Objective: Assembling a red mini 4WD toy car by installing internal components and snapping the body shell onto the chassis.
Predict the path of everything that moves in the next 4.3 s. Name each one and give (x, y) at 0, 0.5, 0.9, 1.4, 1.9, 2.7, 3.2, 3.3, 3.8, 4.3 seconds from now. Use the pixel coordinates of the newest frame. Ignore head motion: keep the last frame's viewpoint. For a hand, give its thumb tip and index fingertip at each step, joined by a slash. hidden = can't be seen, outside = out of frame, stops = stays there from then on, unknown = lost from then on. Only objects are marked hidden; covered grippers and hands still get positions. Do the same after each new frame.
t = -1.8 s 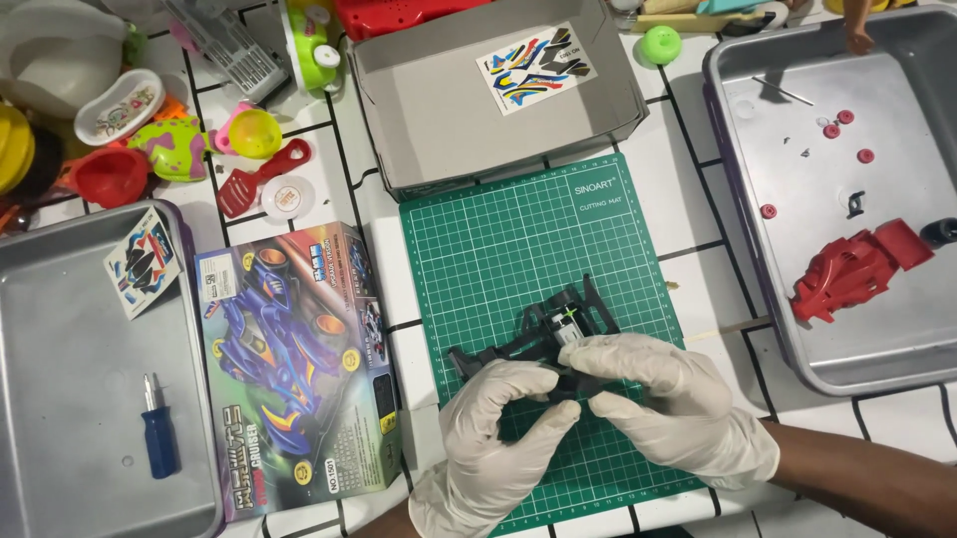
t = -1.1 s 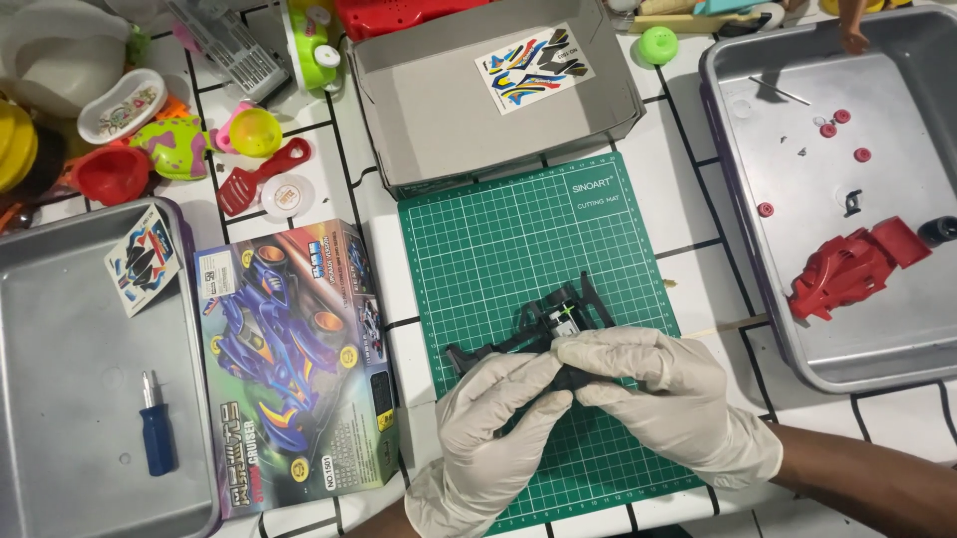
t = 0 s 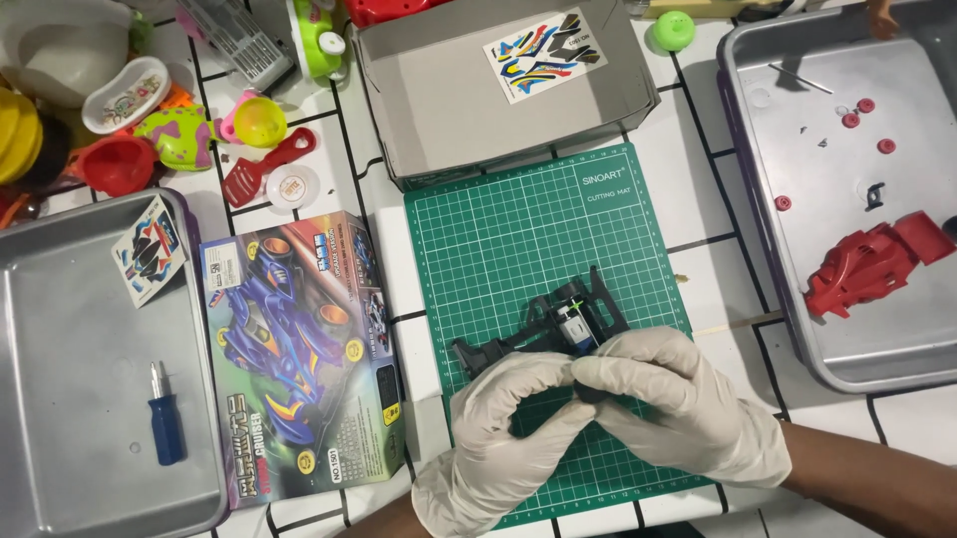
black toy wheel: (588, 392) (585, 409) (643, 368) (720, 257) outside hidden hidden hidden (622, 418) (599, 362)
left hand: (595, 399)/(572, 371) (598, 419)/(562, 367) (563, 436)/(541, 378) (560, 455)/(547, 399) (552, 473)/(548, 410) (572, 482)/(570, 430) (571, 509)/(567, 450) (571, 504)/(568, 447) (566, 430)/(549, 388) (530, 409)/(563, 372)
right hand: (587, 393)/(587, 361) (583, 402)/(572, 377) (617, 363)/(609, 328) (701, 267)/(676, 228) outside (911, 126)/(868, 139) (817, 72)/(819, 68) (823, 83)/(825, 85) (574, 408)/(566, 403) (601, 384)/(590, 361)

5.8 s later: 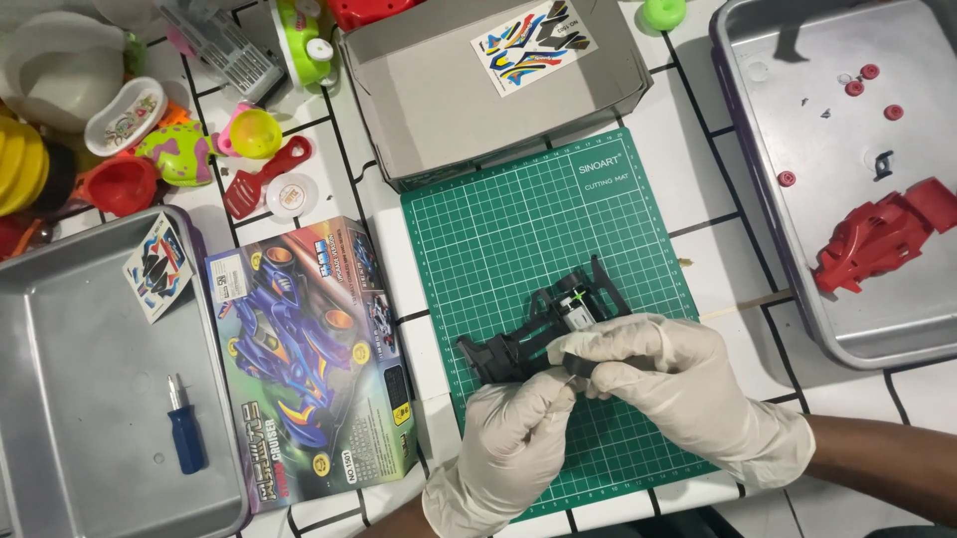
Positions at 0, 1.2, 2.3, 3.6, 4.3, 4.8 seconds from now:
black toy car chassis: (543, 332) (543, 332) (578, 336) (559, 417) (563, 380) (570, 376)
black toy wheel: (580, 365) (582, 373) (682, 223) (647, 406) (593, 332) (594, 309)
thin metal axle: (570, 381) (571, 381) (602, 249) hidden hidden hidden
left hand: (570, 386)/(576, 374) (573, 396)/(584, 394) (550, 375)/(492, 331) (559, 419)/(523, 389) (543, 363)/(508, 354) (558, 385)/(537, 351)
right hand: (597, 380)/(585, 356) (599, 397)/(601, 376) (681, 239)/(682, 208) (653, 427)/(662, 403) (604, 357)/(618, 344) (606, 316)/(613, 323)

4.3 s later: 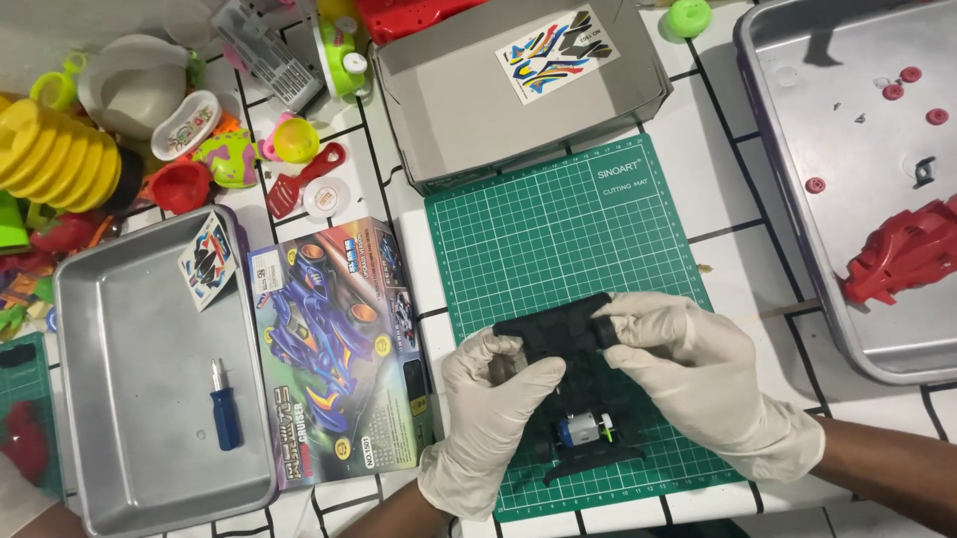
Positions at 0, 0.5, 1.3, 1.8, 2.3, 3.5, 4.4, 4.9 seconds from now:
black toy car chassis: (576, 381) (580, 375) (562, 381) (563, 397) (559, 383) (582, 369) (582, 367) (596, 348)
black toy wheel: (603, 332) (607, 311) (540, 314) (519, 334) (501, 351) (517, 372) (520, 375) hidden
black toy wheel: hidden hidden outside outside (911, 184) (586, 303) (583, 302) (598, 291)
left hand: (556, 363)/(522, 353) (566, 382)/(548, 349) (549, 373)/(534, 295) (564, 378)/(545, 329) (557, 362)/(537, 331) (559, 362)/(580, 357) (557, 360)/(568, 326) (550, 366)/(564, 327)
right hand: (613, 357)/(627, 345) (619, 319)/(626, 326) (685, 262)/(702, 218) unknown

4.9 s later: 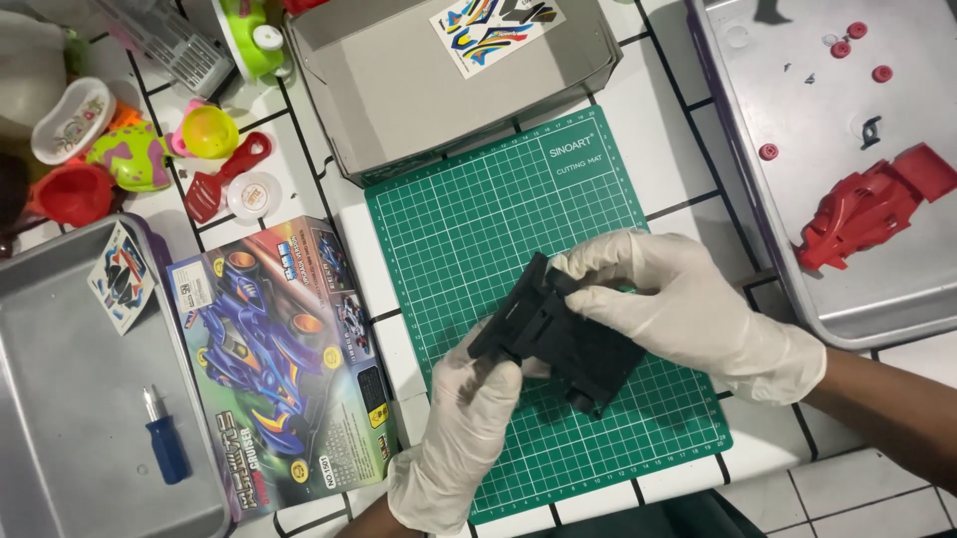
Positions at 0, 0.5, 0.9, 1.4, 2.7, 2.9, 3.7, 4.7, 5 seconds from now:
black toy car chassis: (565, 338) (561, 347) (568, 357) (564, 359) (566, 308) (565, 316) (547, 316) (535, 321) (541, 315)
red car body shell: (872, 208) (872, 208) (872, 208) (872, 208) (872, 208) (872, 208) (719, 197) (546, 294) (550, 291)
left hand: (518, 364)/(530, 316) (560, 376)/(546, 360) (547, 366)/(551, 314) (551, 374)/(556, 333) (498, 354)/(560, 337) (504, 383)/(568, 333) (580, 399)/(477, 304) (540, 360)/(507, 315) (537, 354)/(507, 315)
right hand: (575, 300)/(566, 277) (551, 380)/(551, 287) (539, 371)/(536, 285) (542, 381)/(531, 298) (937, 98)/(948, 37) (935, 182)/outside (825, 163)/(803, 153) (584, 246)/(597, 262) (582, 282)/(622, 219)

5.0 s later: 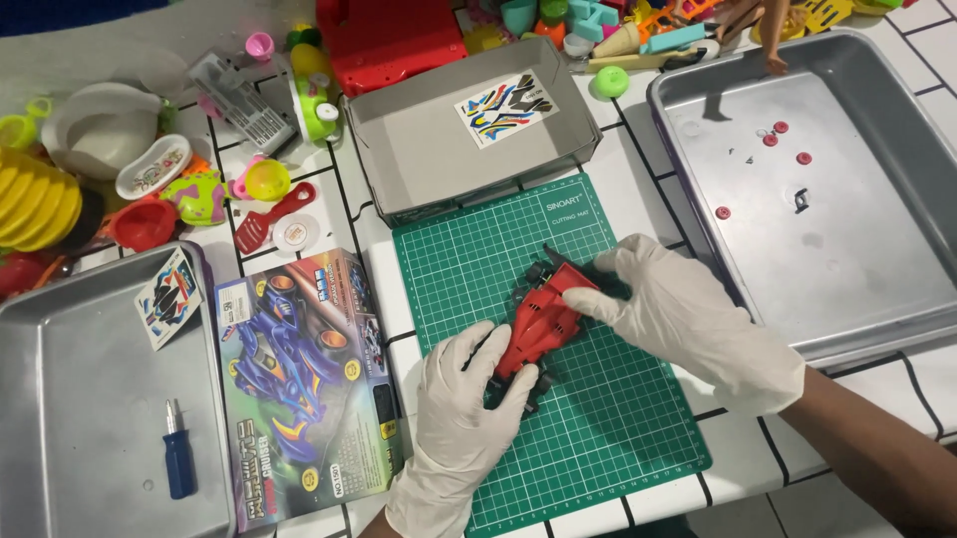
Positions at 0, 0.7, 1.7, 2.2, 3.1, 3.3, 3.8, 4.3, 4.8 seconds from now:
black toy car chassis: (535, 332) (530, 379) (538, 408) (538, 408) (538, 409) (538, 410) (537, 410) (534, 409) (505, 385)
red car body shell: (543, 320) (552, 401) (568, 438) (570, 438) (570, 436) (570, 437) (567, 438) (563, 437) (528, 411)
left hand: (532, 367)/(506, 330) (555, 400)/(518, 353) (559, 433)/(532, 375) (553, 424)/(531, 371) (550, 427)/(530, 373) (553, 427)/(529, 371) (552, 422)/(530, 371) (540, 432)/(527, 368) (515, 432)/(490, 373)
right hand: (570, 303)/(603, 258) (572, 398)/(570, 376) (589, 429)/(570, 378) (588, 428)/(570, 380) (589, 425)/(568, 377) (592, 428)/(572, 374) (590, 428)/(571, 376) (585, 427)/(566, 377) (632, 419)/(632, 308)

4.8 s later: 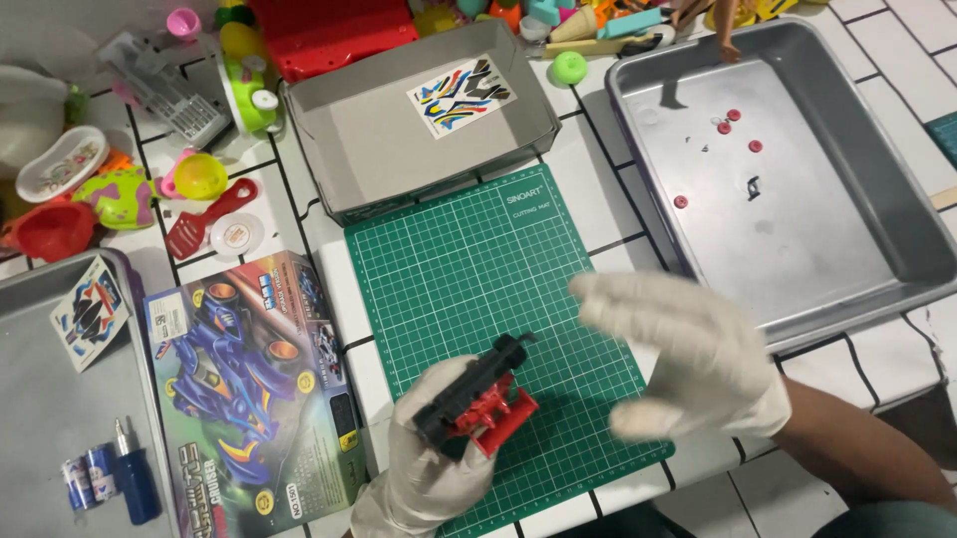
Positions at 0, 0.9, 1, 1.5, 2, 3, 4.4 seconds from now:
black toy car chassis: (471, 389) (465, 400) (471, 398) (469, 390) (469, 383) (467, 385) (489, 450)
red car body shell: (496, 412) (493, 423) (495, 423) (493, 421) (489, 415) (495, 413) (520, 478)
small black plastic clip: (752, 188) (742, 178) (666, 219) hidden hidden hidden hidden
left hand: (483, 438)/(455, 377) (463, 411)/(429, 385) (463, 416)/(434, 386) (471, 402)/(442, 373) (467, 390)/(429, 369) (459, 400)/(440, 368) (531, 434)/(514, 387)
right hand: (602, 421)/(599, 306) (768, 162)/(750, 147) (670, 188)/(685, 156) (506, 371)/(507, 368) (505, 389)/(500, 381) (530, 397)/(465, 369) (514, 440)/(458, 386)

